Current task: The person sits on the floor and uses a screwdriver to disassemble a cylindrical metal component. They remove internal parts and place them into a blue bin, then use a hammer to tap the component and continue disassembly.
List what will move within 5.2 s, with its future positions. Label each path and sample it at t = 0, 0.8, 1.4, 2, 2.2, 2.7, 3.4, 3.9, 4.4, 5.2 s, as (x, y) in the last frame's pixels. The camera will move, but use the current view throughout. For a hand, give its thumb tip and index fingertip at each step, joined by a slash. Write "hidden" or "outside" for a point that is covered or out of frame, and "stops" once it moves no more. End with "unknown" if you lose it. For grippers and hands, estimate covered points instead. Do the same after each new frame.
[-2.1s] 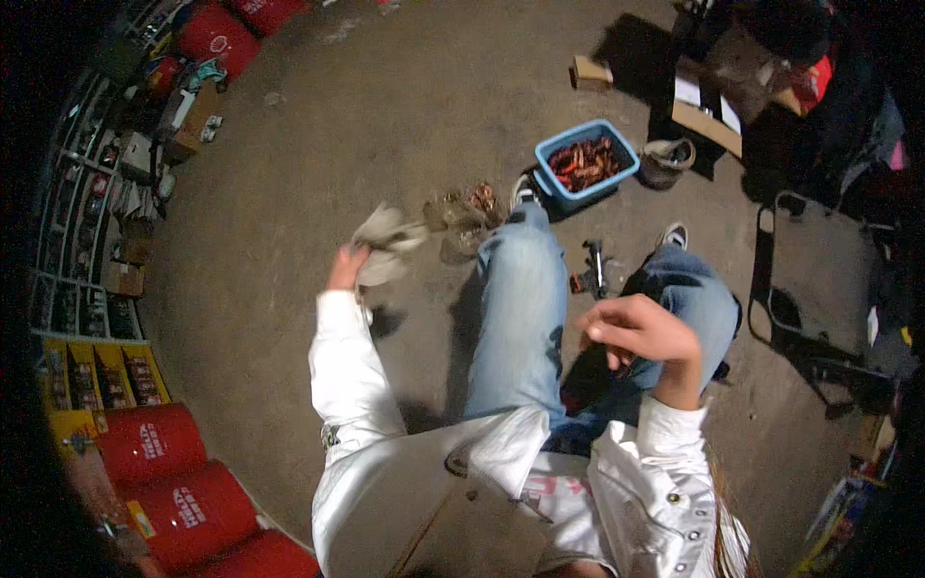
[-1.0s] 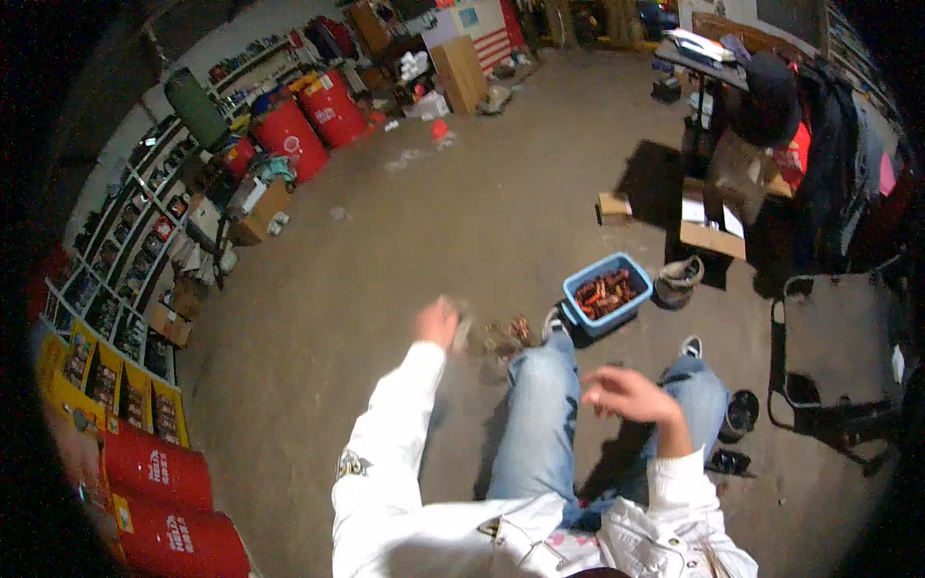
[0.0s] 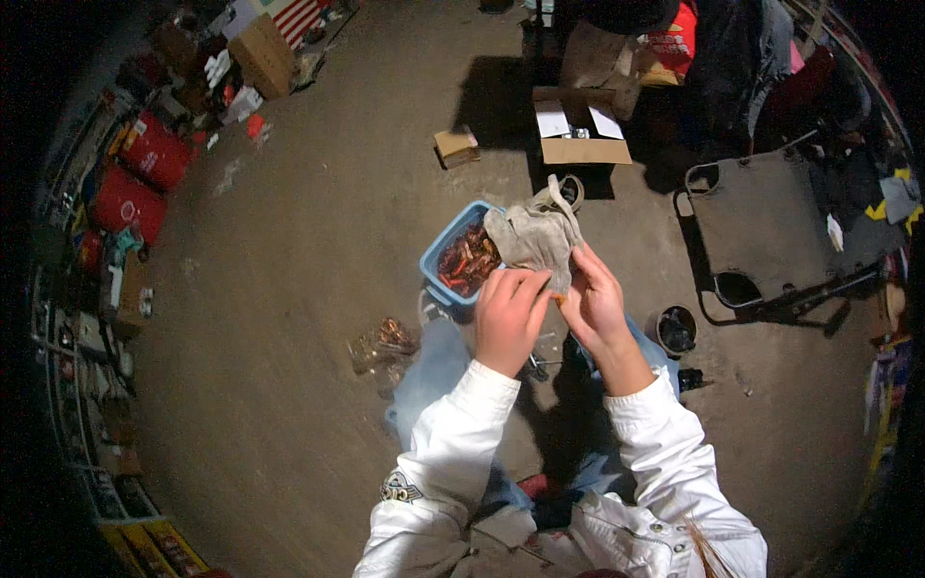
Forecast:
left hand: (547, 298)/(544, 276) (519, 277)/(514, 267) (524, 352)/(513, 328) (521, 281)/(515, 275) (534, 286)/(528, 277) (548, 299)/(557, 274) (479, 266)/(497, 260) (429, 259)/(443, 234) (434, 243)/(438, 220) (491, 252)/(479, 213)
right hand: (578, 252)/(558, 227) (542, 286)/(534, 269) (608, 233)/(587, 225) (567, 260)/(574, 270) (542, 270)/(545, 264) (555, 265)/(555, 266) (493, 308)/(503, 304) (468, 329)/(473, 319) (463, 314)/(472, 318) (482, 310)/(496, 308)

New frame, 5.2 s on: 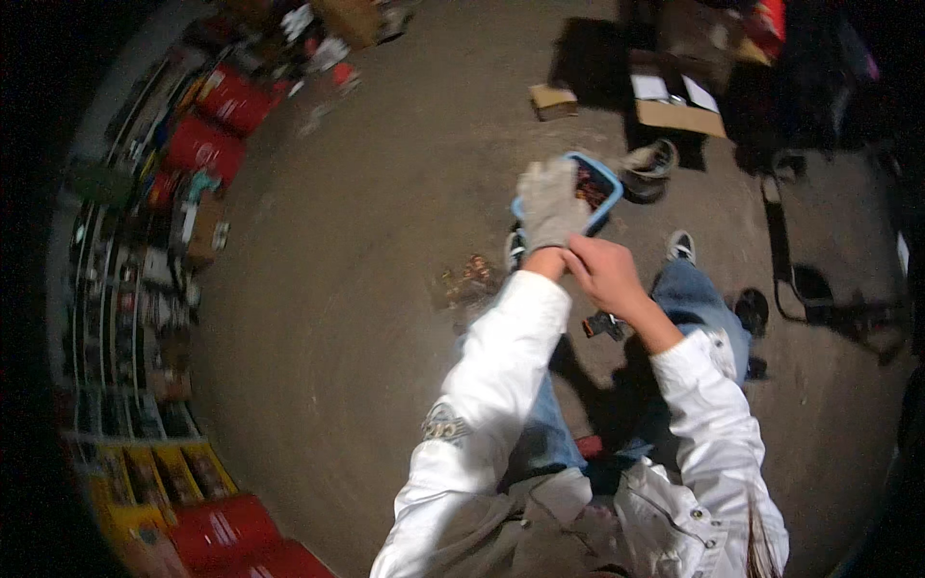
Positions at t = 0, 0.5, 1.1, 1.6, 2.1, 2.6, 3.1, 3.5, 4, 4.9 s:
left hand: (576, 203)/(567, 165) (506, 157)/(516, 150) (526, 160)/(541, 155) (573, 172)/(585, 182) (565, 164)/(571, 151) (552, 167)/(557, 163) (624, 198)/(626, 183) (648, 219)/(646, 216) (626, 219)/(630, 207) (577, 179)/(586, 167)
right hand: (564, 255)/(577, 256) (626, 250)/(619, 263) (600, 324)/(610, 316) (636, 196)/(636, 196) (622, 193)/(618, 170) (656, 175)/(657, 160) (642, 190)/(643, 174) (657, 169)/(640, 167) (638, 168)/(629, 155) (603, 242)/(591, 224)

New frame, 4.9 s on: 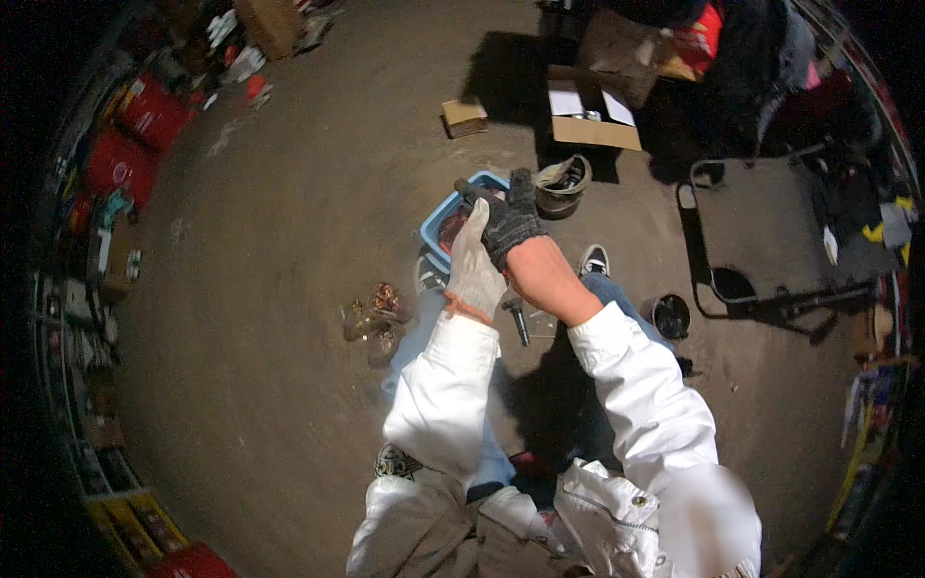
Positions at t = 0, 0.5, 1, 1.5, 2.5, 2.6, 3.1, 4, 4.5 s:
left hand: (490, 210)/(499, 194) (454, 198)/(457, 185) (472, 197)/(472, 192) (522, 219)/(512, 212) (533, 214)/(531, 205) (573, 235)/(574, 217) (585, 245)/(590, 205) (606, 263)/(609, 225) (569, 235)/(549, 245)
right hand: (519, 270)/(505, 253) (522, 253)/(499, 229) (537, 206)/(529, 209) (528, 205)/(505, 207) (544, 203)/(535, 209) (575, 200)/(562, 196) (622, 174)/(604, 151) (628, 176)/(604, 158) (556, 197)/(546, 178)

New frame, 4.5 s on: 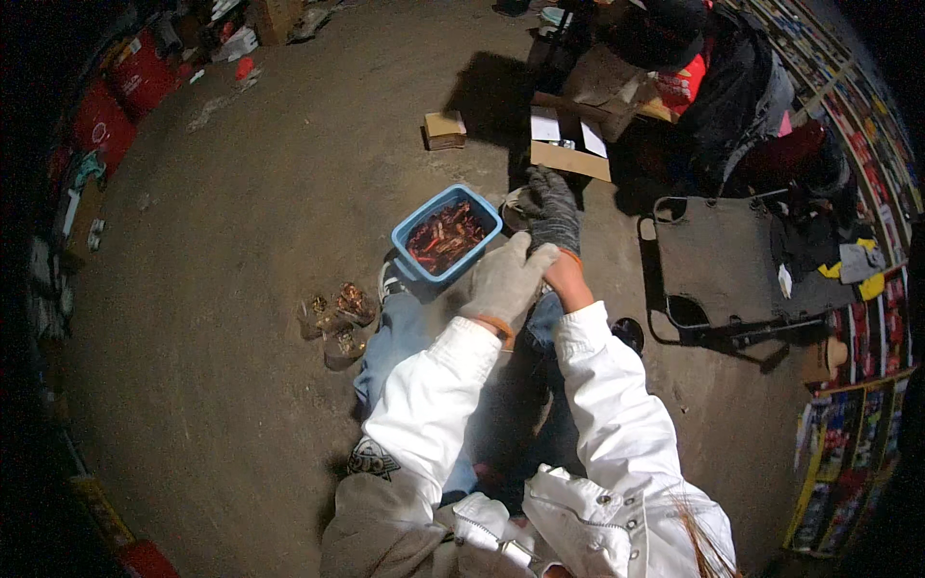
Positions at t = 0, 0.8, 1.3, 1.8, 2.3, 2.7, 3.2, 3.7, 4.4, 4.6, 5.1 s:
blue plastic bin of copper scrap: (447, 234) (447, 234) (447, 234) (445, 232) (395, 193) (382, 188) stops
cylindrical metal ignition coil: (479, 334) (479, 334) (479, 334) (479, 334) (479, 334) (479, 334) (476, 333) (461, 294) (421, 245) (420, 251) (443, 237)
green-handled screwdriver: (504, 350) (504, 350) (504, 350) (504, 350) (504, 350) (504, 350) (504, 350) (504, 350) (502, 352) (502, 352) (509, 251)
left hand: (545, 249)/(524, 258) (532, 232)/(531, 223) (501, 263)/(493, 254) (286, 265)/(290, 247) (285, 265)/(295, 251) (303, 271)/(298, 252) (413, 252)/(401, 240) (447, 242)/(440, 230) (376, 230)/(376, 224) (389, 254)/(388, 246) (408, 237)/(410, 233)
right hand: (538, 213)/(527, 195) (581, 199)/(518, 175) (528, 199)/(512, 201) (447, 260)/(452, 259) (390, 221)/(400, 215) (444, 348)/(453, 345) (476, 350)/(484, 349) (460, 309)/(448, 309) (486, 349)/(485, 359) (502, 354)/(503, 363) (506, 250)/(496, 254)

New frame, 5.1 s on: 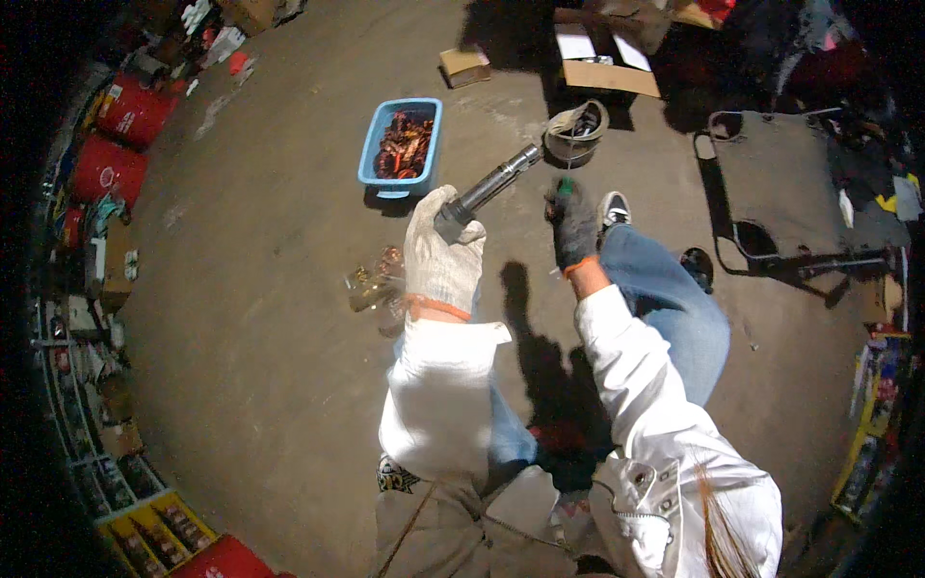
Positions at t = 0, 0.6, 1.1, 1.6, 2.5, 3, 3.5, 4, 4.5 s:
cylindrical metal ignition coil: (487, 189) (549, 190) (512, 187) (411, 201) (422, 202) (422, 201) (416, 210) (414, 211) (426, 217)
green-handled screwdriver: (564, 189) (630, 128) (598, 157) (491, 198) (493, 209) (472, 199) (470, 195) (469, 200) (487, 218)
left hand: (446, 196)/(448, 190) (505, 181)/(526, 188) (498, 154)/(497, 140) (363, 178)/(371, 159) (361, 184)/(394, 181) (370, 181)/(396, 177) (353, 190)/(394, 195) (358, 180)/(390, 200) (386, 177)/(412, 202)
right hand: (559, 188)/(549, 193) (606, 151)/(591, 149) (564, 172)/(556, 187) (525, 247)/(515, 205) (511, 249)/(505, 215) (497, 263)/(488, 207) (499, 256)/(489, 215) (505, 245)/(493, 210) (531, 242)/(509, 218)

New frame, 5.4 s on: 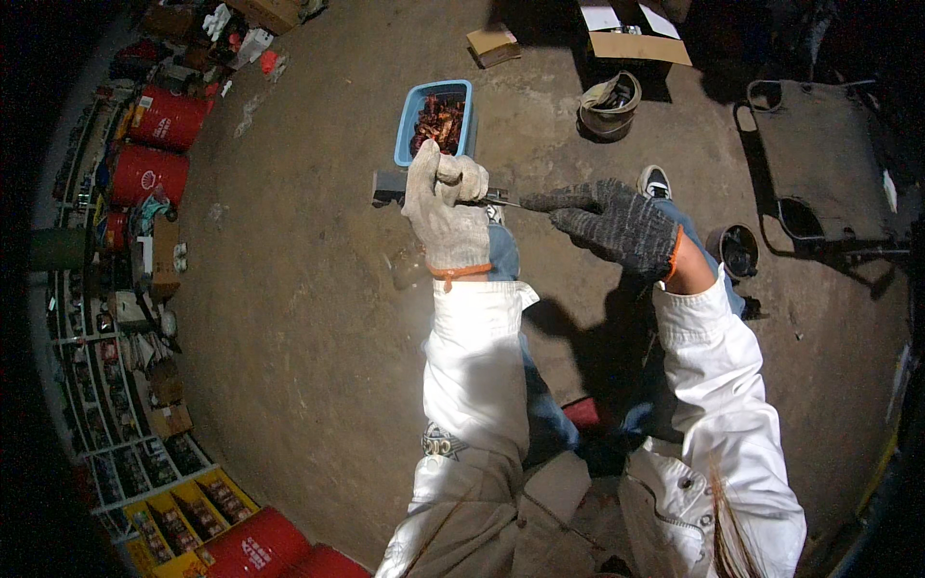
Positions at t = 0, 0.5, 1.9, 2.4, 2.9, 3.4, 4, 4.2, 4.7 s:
cylindrical metal ignition coil: (441, 189) (440, 180) (466, 182) (469, 188) (399, 205) (396, 209) (417, 203) (415, 198) (422, 193)
green-handled screwdriver: (507, 204) (489, 171) (577, 167) (540, 172) (503, 179) (468, 186) (477, 187) (478, 180) (482, 173)
left hand: (425, 148)/(435, 177) (384, 163)/(415, 169) (392, 172)/(425, 168) (382, 193)/(420, 132) (345, 202)/(368, 216) (350, 204)/(368, 212) (363, 203)/(388, 215) (360, 202)/(389, 215) (388, 185)/(406, 198)
right hand: (557, 224)/(534, 209) (531, 216)/(510, 181) (545, 165)/(541, 143) (546, 173)/(524, 175) (537, 202)/(528, 167) (522, 234)/(497, 205) (517, 231)/(492, 203) (518, 231)/(498, 200) (518, 220)/(497, 188)

